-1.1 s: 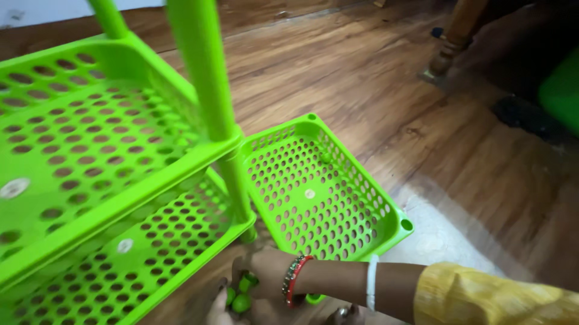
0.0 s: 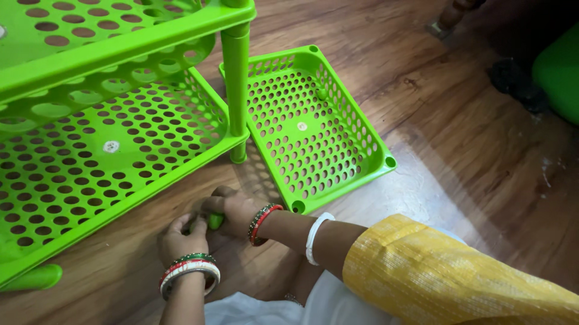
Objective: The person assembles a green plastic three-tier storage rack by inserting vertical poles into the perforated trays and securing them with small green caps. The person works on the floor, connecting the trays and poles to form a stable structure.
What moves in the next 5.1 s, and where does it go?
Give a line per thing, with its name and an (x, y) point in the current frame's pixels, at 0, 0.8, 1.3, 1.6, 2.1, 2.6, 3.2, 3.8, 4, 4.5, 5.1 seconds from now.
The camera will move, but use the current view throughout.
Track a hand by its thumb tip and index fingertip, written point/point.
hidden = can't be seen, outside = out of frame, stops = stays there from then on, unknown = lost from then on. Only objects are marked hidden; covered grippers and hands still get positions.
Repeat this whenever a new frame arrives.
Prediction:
green perforated plastic tray: (306, 126) (306, 126) (306, 126) (306, 126) (306, 126) (306, 126) (306, 126) (298, 119) (307, 116) (362, 33) hidden
small green plastic cap: (322, 93) (322, 93) hidden hidden hidden (236, 209) (229, 211) (221, 212) stops
bunch of small green caps: (213, 220) (204, 209) stops
left hand: (203, 218)/(188, 218) (300, 135)/(285, 106) (294, 136)/(278, 119) (295, 141)/(281, 119) (297, 145)/(295, 127) (210, 218)/(189, 197) (238, 206)/(219, 180) (290, 177)/(272, 168) (294, 171)/(281, 159) (376, 134)/(334, 78) unknown
right hand: (220, 232)/(203, 207) (281, 123)/(278, 104) (301, 117)/(294, 94) (330, 118)/(322, 102) (323, 119)/(315, 109) (242, 218)/(229, 200) (253, 215)/(236, 189) (365, 145)/(367, 136) (375, 142)/(377, 133) (464, 94)/(470, 75) outside

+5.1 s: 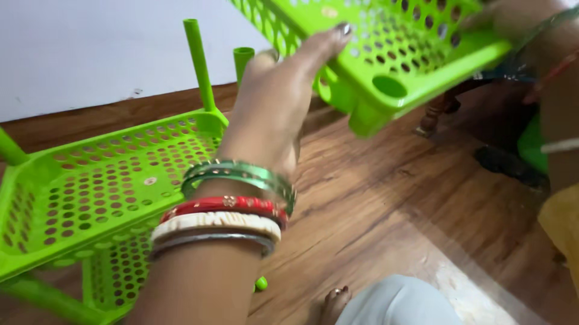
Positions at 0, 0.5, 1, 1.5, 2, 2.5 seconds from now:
green perforated plastic tray: (371, 41) outside outside outside (41, 15) (57, 31)
left hand: (311, 38)/(275, 33) outside outside outside outside outside
right hand: (444, 46)/(445, 28) outside outside (241, 10)/outside (229, 30)/(229, 1) (232, 41)/(233, 10)

